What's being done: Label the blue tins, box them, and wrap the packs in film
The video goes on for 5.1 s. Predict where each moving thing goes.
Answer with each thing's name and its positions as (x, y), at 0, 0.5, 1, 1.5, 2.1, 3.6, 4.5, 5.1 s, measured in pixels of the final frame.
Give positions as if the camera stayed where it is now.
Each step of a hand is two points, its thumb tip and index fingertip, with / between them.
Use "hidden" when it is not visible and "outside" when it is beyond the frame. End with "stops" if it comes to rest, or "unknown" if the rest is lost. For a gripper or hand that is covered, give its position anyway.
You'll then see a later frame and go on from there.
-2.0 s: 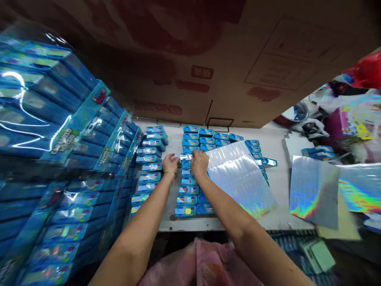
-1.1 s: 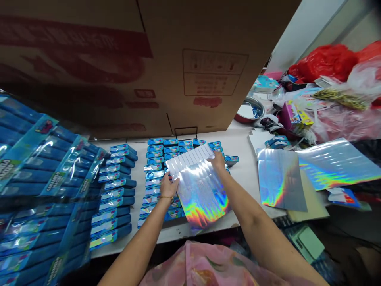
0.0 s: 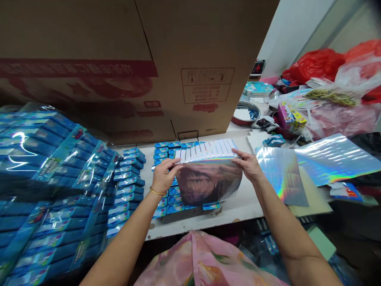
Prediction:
holographic sticker sheet: (208, 175) (199, 190) (211, 181) (229, 186) (223, 177) (213, 181) stops
left hand: (182, 166)/(181, 160) (180, 169)/(182, 171) (187, 158)/(187, 164) (201, 157)/(198, 162) (198, 164)/(197, 167) (144, 175)/(141, 174) (148, 173)/(146, 171) (150, 172)/(149, 169)
right hand: (233, 159)/(232, 150) (197, 171)/(192, 172) (238, 147)/(236, 150) (223, 154)/(222, 155) (199, 169)/(196, 167) (156, 170)/(158, 172) (159, 171)/(159, 174) (166, 176)/(162, 173)

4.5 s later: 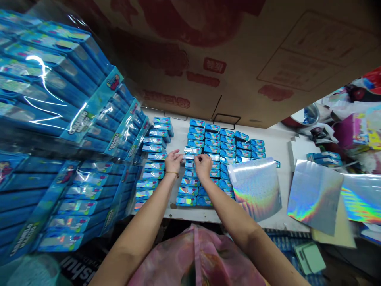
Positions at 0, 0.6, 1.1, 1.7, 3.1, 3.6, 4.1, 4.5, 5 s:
holographic sticker sheet: (255, 188) (255, 188) (263, 189) (264, 194) (258, 185) (258, 185) (257, 193) stops
holographic label: hidden hidden hidden (241, 169) (191, 144) stops
left hand: (184, 155)/(180, 150) (186, 154)/(184, 149) (231, 168)/(230, 161) (234, 168)/(233, 164) (185, 141)/(182, 137) (182, 141)/(181, 137) (238, 171)/(237, 163) stops
right hand: (196, 156)/(195, 159) (203, 164)/(197, 158) (233, 167)/(229, 162) (250, 173)/(247, 173) (198, 142)/(196, 142) (201, 148)/(195, 144) (242, 166)/(240, 160) (245, 167)/(242, 163) (253, 172)/(251, 174)

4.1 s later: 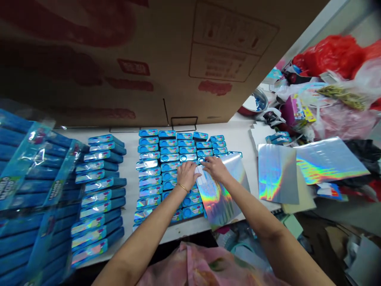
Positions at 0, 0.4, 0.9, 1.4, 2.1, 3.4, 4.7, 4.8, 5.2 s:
holographic sticker sheet: (223, 191) (224, 191) (225, 192) (227, 185) (227, 185) (223, 191) (222, 186) stops
holographic label: hidden hidden (209, 170) (176, 164) (144, 149) (148, 149) stops
left hand: (201, 174)/(199, 166) (202, 173)/(199, 166) (202, 172)/(199, 165) (170, 171)/(167, 164) (133, 149)/(128, 145) (201, 173)/(202, 164) (133, 146)/(130, 140) (134, 143)/(131, 137) (139, 144)/(136, 139)
right hand: (205, 167)/(202, 162) (207, 168)/(205, 164) (213, 172)/(212, 174) (182, 164)/(184, 165) (148, 146)/(148, 149) (206, 165)/(203, 161) (149, 142)/(149, 143) (150, 140)/(149, 141) (153, 139)/(152, 137)

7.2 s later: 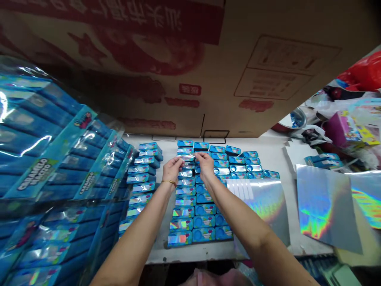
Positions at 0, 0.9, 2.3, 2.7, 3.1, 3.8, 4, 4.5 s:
holographic sticker sheet: (261, 211) (261, 211) (261, 211) (262, 213) (259, 215) (255, 217) (257, 216) (262, 210)
row of blue tins: (185, 192) (185, 192) (178, 190) (178, 194) (176, 191) (171, 190) stops
holographic label: (188, 157) (182, 143) hidden hidden hidden hidden hidden hidden
left hand: (185, 158)/(183, 158) (177, 143)/(177, 139) (189, 169)/(185, 158) (191, 187)/(194, 175) (193, 160)/(193, 148) (253, 195)/(250, 181) (251, 195)/(247, 180) (222, 199)/(228, 197)
right hand: (196, 153)/(196, 154) (188, 144)/(186, 141) (164, 232)/(166, 207) (241, 211)/(238, 197) (265, 211)/(262, 198) (254, 183)/(250, 176) (256, 186)/(251, 182) (260, 212)/(257, 214)

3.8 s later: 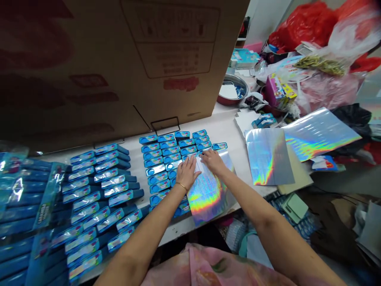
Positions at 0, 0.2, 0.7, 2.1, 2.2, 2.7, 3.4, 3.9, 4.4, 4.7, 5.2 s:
holographic sticker sheet: (210, 188) (211, 187) (213, 180) (213, 180) (213, 180) (213, 180) (212, 183) (210, 183) (213, 180) stops
holographic label: hidden hidden (181, 188) (157, 221) stops
holographic label: hidden hidden hidden hidden hidden hidden hidden (211, 160) (180, 195) (158, 214) (159, 209)
left hand: (201, 170)/(199, 159) (200, 171)/(196, 159) (157, 185)/(172, 180) (148, 225)/(144, 219) (150, 224)/(145, 218) (149, 227)/(149, 216) (197, 184)/(193, 171) (202, 177)/(194, 164) (172, 199)/(170, 189) (146, 219)/(144, 211) (148, 214)/(146, 206)
right hand: (202, 160)/(199, 154) (205, 162)/(201, 160) (190, 184)/(191, 186) (164, 218)/(165, 220) (164, 218)/(167, 217) (178, 220)/(169, 215) (209, 160)/(205, 153) (211, 162)/(210, 162) (184, 198)/(187, 197) (162, 211)/(165, 215) (163, 207)/(167, 204)

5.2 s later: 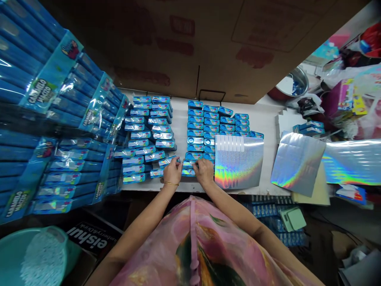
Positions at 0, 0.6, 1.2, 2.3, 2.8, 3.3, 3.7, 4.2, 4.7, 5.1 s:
holographic label: hidden hidden (255, 146) (189, 155) (190, 155) (194, 156) (191, 155) stops
left hand: (181, 164)/(180, 158) (229, 155)/(228, 143) (231, 153)/(228, 141) (185, 154)/(182, 146) (183, 159)/(184, 152) unknown
right hand: (195, 164)/(196, 163) (245, 139)/(243, 134) (256, 146)/(253, 148) (196, 156)/(195, 156) (198, 163)/(193, 156) (206, 163)/(199, 158) (199, 162)/(194, 158) stops

